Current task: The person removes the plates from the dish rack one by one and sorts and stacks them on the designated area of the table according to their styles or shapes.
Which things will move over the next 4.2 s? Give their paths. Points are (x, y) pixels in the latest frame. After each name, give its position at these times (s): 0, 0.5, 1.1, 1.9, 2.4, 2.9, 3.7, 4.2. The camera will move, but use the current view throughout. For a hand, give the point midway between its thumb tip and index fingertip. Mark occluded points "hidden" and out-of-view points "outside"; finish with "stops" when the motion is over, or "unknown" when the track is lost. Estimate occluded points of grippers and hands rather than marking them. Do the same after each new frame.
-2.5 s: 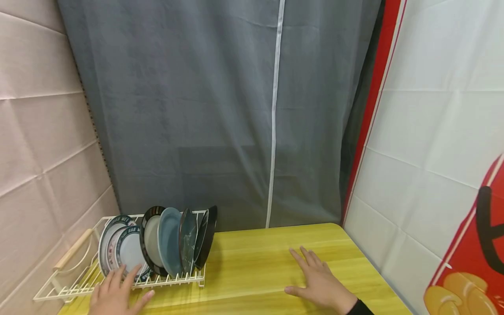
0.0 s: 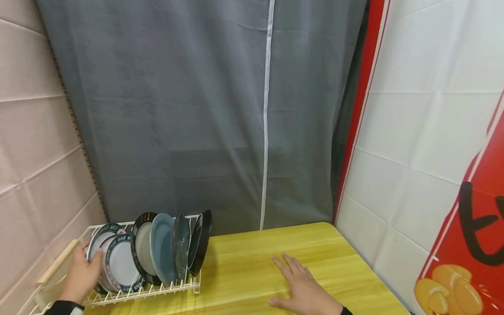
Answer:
large white plate with teal lettered rim: (106, 251) (106, 250) (98, 240) (77, 230) (84, 214) (100, 208) (157, 214) (186, 224)
left hand: (87, 247) (88, 259) (77, 248) (53, 241) (59, 227) (75, 224) (124, 223) (154, 230)
right hand: (273, 281) (272, 283) (266, 275) (260, 270) (259, 267) (258, 266) (254, 260) (252, 255)

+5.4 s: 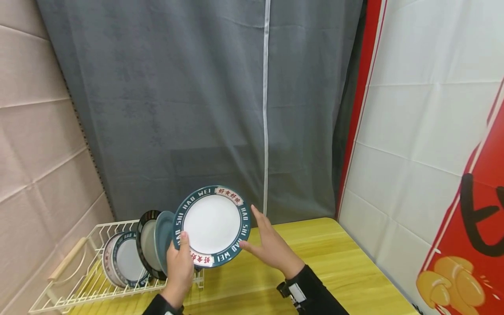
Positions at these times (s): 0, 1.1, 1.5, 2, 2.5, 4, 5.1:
large white plate with teal lettered rim: (212, 226) (232, 233) (236, 234) (240, 237) (244, 234) (288, 234) (324, 246)
left hand: (183, 229) (205, 233) (209, 232) (212, 232) (207, 229) (191, 231) (180, 237)
right hand: (246, 225) (259, 217) (264, 222) (267, 224) (272, 223) (316, 230) (356, 251)

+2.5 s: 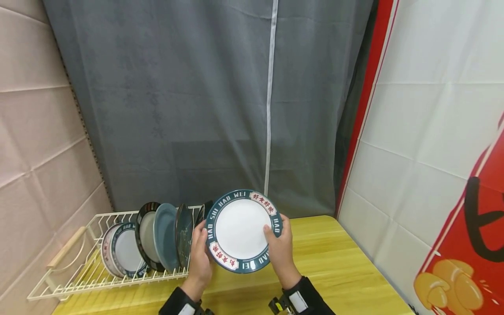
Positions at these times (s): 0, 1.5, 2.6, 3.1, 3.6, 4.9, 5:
large white plate with teal lettered rim: (243, 230) (287, 231) (323, 244) (326, 247) (328, 250) (325, 253) (325, 253)
left hand: (207, 224) (190, 225) (179, 231) (176, 233) (176, 235) (172, 237) (170, 236)
right hand: (272, 220) (316, 228) (354, 250) (359, 255) (360, 261) stops

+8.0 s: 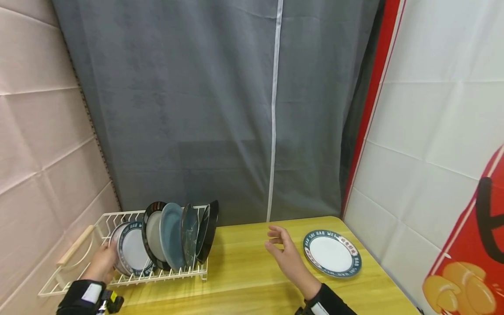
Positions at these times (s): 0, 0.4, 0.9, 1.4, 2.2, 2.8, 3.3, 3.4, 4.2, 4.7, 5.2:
white plate with orange sunburst: (124, 248) (121, 242) (102, 219) (111, 197) (188, 201) (230, 209) (236, 212) (236, 212) (240, 213) (248, 213) (265, 217)
left hand: (110, 243) (106, 239) (78, 224) (85, 205) (159, 202) (200, 206) (207, 208) (208, 208) (211, 210) (209, 211) (202, 212)
right hand: (269, 237) (269, 237) (267, 235) (262, 231) (252, 216) (257, 202) (266, 203) (266, 204) (270, 206) (279, 207) (294, 211)

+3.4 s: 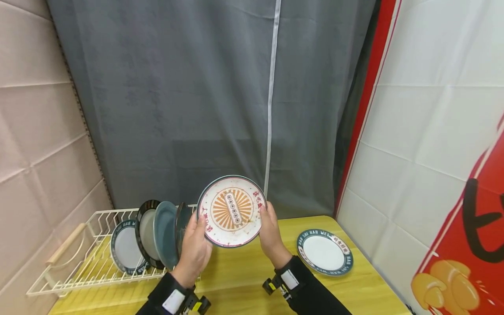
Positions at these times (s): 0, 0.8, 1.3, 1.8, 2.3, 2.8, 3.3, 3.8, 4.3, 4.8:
white plate with orange sunburst: (232, 211) (235, 212) (243, 212) (260, 216) (290, 223) (307, 232) (321, 237) (327, 242) (330, 246) (331, 248)
left hand: (203, 207) (207, 209) (205, 209) (197, 210) (182, 215) (163, 219) (145, 229) (121, 239) (96, 247) (97, 244)
right hand: (261, 203) (265, 205) (273, 206) (289, 210) (320, 219) (336, 233) (349, 239) (360, 248) (362, 253) (363, 255)

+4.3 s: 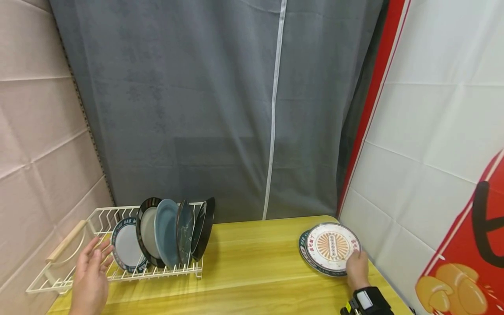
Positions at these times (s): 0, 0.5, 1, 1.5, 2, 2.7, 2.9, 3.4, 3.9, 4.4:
small white plate with teal lettered rim: (130, 245) (130, 245) (130, 245) (129, 245) (129, 245) (122, 241) (117, 236) (111, 223) (111, 213) (105, 200)
left hand: (96, 246) (97, 242) (104, 240) unknown
right hand: (366, 254) (366, 257) (363, 256) (359, 258) (359, 252) (353, 251) (350, 251) (342, 248) (329, 241) (316, 238)

